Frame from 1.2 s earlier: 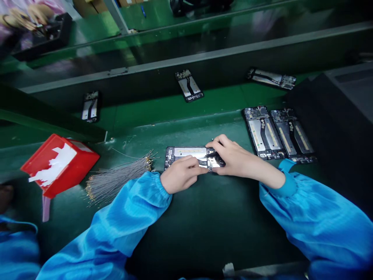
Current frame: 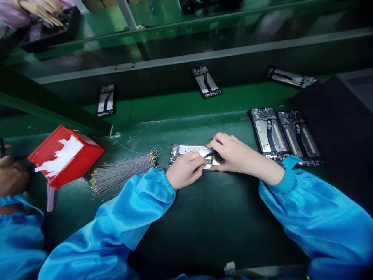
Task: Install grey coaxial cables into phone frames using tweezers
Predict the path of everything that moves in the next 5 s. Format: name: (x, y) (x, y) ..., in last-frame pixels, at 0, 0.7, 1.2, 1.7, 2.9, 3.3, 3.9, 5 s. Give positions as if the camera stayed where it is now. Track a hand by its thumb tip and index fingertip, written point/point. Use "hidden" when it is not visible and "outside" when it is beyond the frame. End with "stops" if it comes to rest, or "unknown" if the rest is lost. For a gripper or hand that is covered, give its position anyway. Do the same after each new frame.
black and silver phone frame: (198, 157) (199, 159) (194, 109) (199, 85) stops
black and silver phone frame: (206, 82) (206, 82) (206, 82) (228, 78) (224, 137) (226, 142) stops
black tweezers: (212, 154) (204, 153) hidden hidden hidden hidden (214, 148) (218, 146)
left hand: (203, 166)/(206, 168) (202, 174)/(204, 176) (203, 139)/(205, 126) (164, 160)/(167, 153) (203, 158)/(205, 161) (195, 158)/(197, 160) (192, 158)/(194, 159) (195, 157)/(194, 160)
right hand: (212, 166)/(210, 150) (212, 166)/(207, 149) (217, 103)/(226, 93) (221, 96)/(233, 90) (225, 163)/(226, 165) (212, 162)/(217, 160) (207, 154)/(202, 153) (204, 153)/(203, 151)

